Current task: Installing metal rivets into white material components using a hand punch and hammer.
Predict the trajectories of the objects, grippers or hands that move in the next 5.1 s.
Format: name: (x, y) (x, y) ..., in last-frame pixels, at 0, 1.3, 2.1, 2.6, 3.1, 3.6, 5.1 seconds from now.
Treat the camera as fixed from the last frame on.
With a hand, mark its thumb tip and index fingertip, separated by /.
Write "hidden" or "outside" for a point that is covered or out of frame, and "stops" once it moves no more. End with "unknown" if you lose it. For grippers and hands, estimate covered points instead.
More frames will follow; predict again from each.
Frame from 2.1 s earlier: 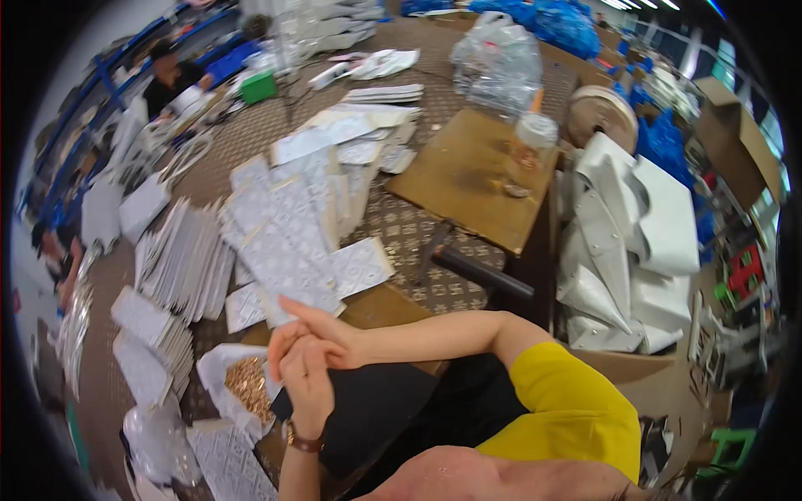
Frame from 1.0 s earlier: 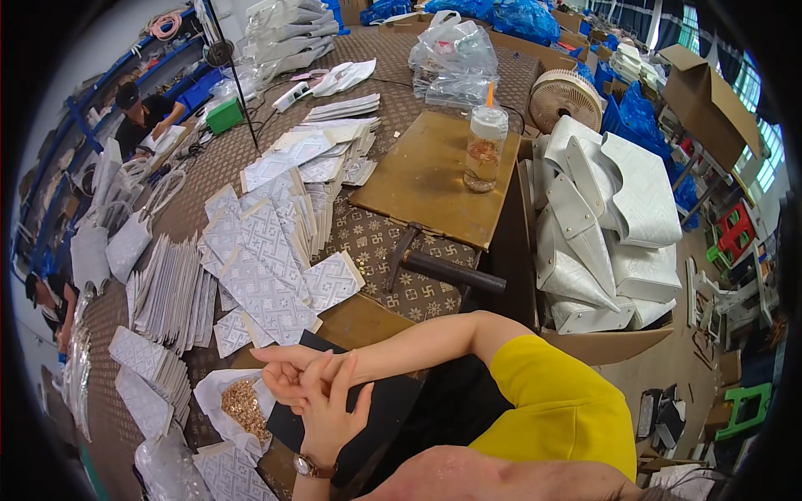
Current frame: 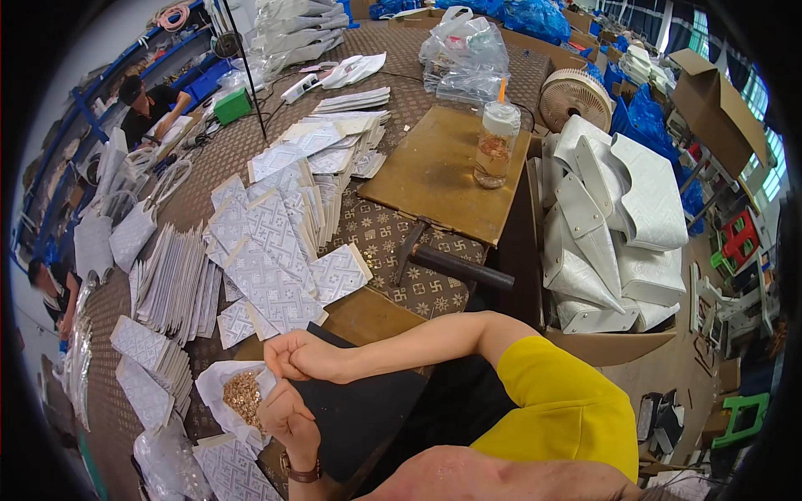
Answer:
left hand: (302, 399)/(307, 414) (237, 366)/(261, 327) (297, 358)/(285, 334) (285, 377)/(276, 359) (351, 438)/(365, 421) (452, 452)/(476, 422) outside
right hand: (285, 368)/(273, 371) (273, 365)/(242, 359) (270, 331)/(256, 359) (267, 345)/(255, 354) (293, 371)/(269, 371) (303, 372)/(284, 378) (295, 380)/(282, 389)

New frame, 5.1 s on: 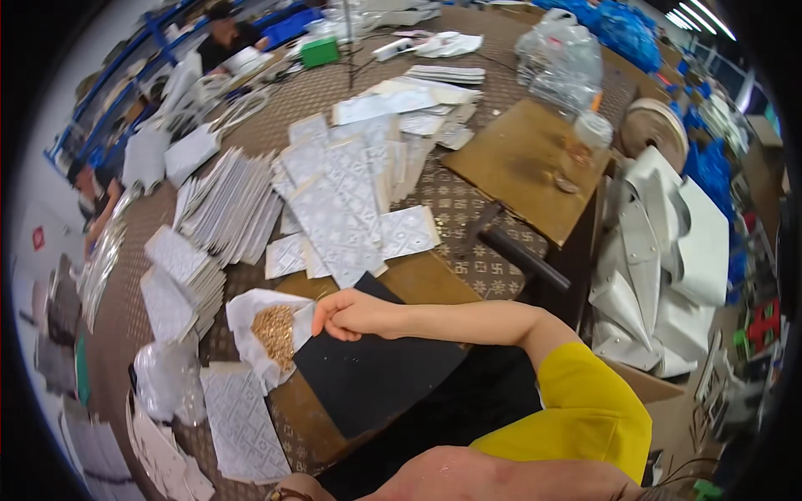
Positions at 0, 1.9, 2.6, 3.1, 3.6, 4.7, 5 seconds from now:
white patterned panel with punched holes and plain back: (242, 422) (242, 422) (242, 422) (242, 422) (242, 422) (237, 378) (243, 372)
right hand: (335, 325)/(318, 331) (333, 330)/(318, 337) (334, 328)/(320, 337) (338, 327)/(322, 338) (342, 326)/(324, 335) (328, 323)/(321, 321) (321, 335)/(320, 331)

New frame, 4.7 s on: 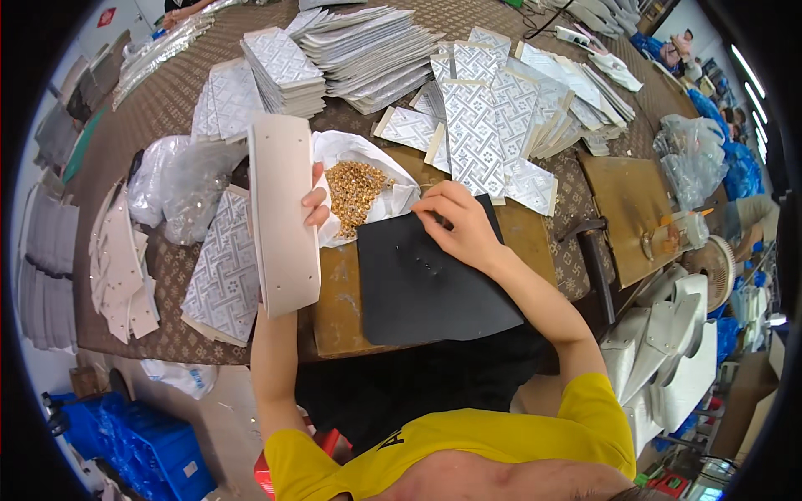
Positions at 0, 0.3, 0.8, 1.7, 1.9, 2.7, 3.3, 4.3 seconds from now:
white patterned panel with punched holes and plain back: (283, 213) (292, 210) (270, 217) (285, 208) (278, 214) (283, 209) (372, 233) (384, 289)
left hand: (242, 175)/(297, 146) (237, 181)/(301, 144) (222, 194)/(266, 146) (229, 185)/(283, 143) (229, 193)/(278, 149) (243, 188)/(284, 149) (352, 275)/(365, 203) (397, 319)/(443, 294)
right hand: (422, 215)/(418, 208) (397, 220)/(399, 216) (407, 228)/(413, 223) (404, 209)/(407, 203) (402, 213)/(407, 206) (442, 284)/(444, 273) (565, 207)/(568, 203) (496, 248)/(495, 242)

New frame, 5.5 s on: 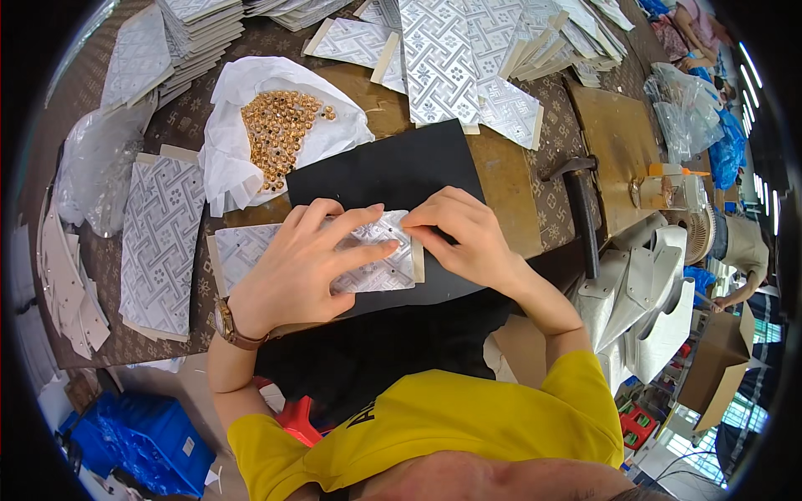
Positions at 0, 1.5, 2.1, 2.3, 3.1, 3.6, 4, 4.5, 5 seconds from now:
white patterned panel with punched holes and plain back: (317, 254) (318, 252) (323, 246) (319, 252) (318, 250) (308, 230) (337, 198) (301, 190) hidden
claw hammer with dark handle: (579, 209) (579, 209) (583, 200) (579, 207) (585, 184) (586, 219) stops
left hand: (344, 286)/(392, 249) (346, 288)/(365, 229) (354, 283)/(386, 230) (355, 286)/(384, 241) (357, 285)/(381, 254) (338, 266)/(366, 234) (323, 231)/(343, 194) (299, 207)/(312, 173) unknown
right hand: (415, 229)/(412, 221) (409, 258)/(402, 244) (572, 188)/(590, 182) (568, 201)/(578, 191) (553, 199)/(550, 174) (486, 208)/(488, 198) (380, 233)/(389, 222) (337, 214)/(346, 200) (336, 175)/(341, 166)

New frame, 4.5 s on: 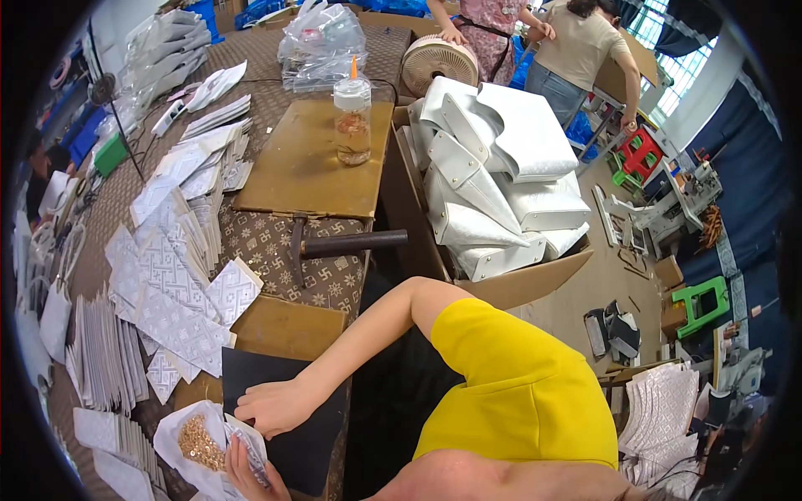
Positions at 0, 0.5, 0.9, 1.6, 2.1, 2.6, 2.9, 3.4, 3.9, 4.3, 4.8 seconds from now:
white patterned panel with punched holes and plain back: (247, 453) hidden hidden hidden hidden hidden hidden hidden (248, 420) stops
right hand: (272, 440)/(264, 430) (236, 436)/(233, 430) (299, 336)/(305, 328) (436, 335)/(441, 335) (501, 373)/(501, 371) (482, 388)/(484, 385) (532, 383)/(532, 380) (493, 359)/(493, 360) (429, 337)/(428, 334) (419, 367)/(419, 362) (454, 386)/(453, 384)

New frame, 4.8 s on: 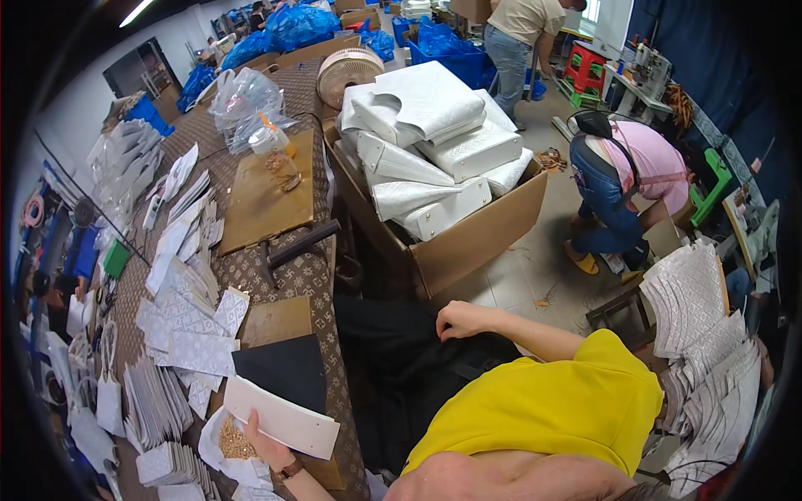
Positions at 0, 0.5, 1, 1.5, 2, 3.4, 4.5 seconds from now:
white patterned panel with punched holes and plain back: (282, 420) (271, 417) (282, 412) (284, 405) (271, 424) (273, 429) (290, 435)
left hand: (249, 416)/(251, 405) (253, 411)/(255, 403) (266, 424)/(259, 404) (260, 404)/(251, 393) (251, 423)/(240, 417) (246, 422)/(237, 424) (255, 425)/(249, 425)
right hand: (442, 337)/(441, 335) (393, 373)/(390, 370) (371, 361)/(370, 359) (262, 387)/(258, 388) (227, 402)/(220, 401) (242, 408)/(235, 412) (254, 415)/(249, 416)

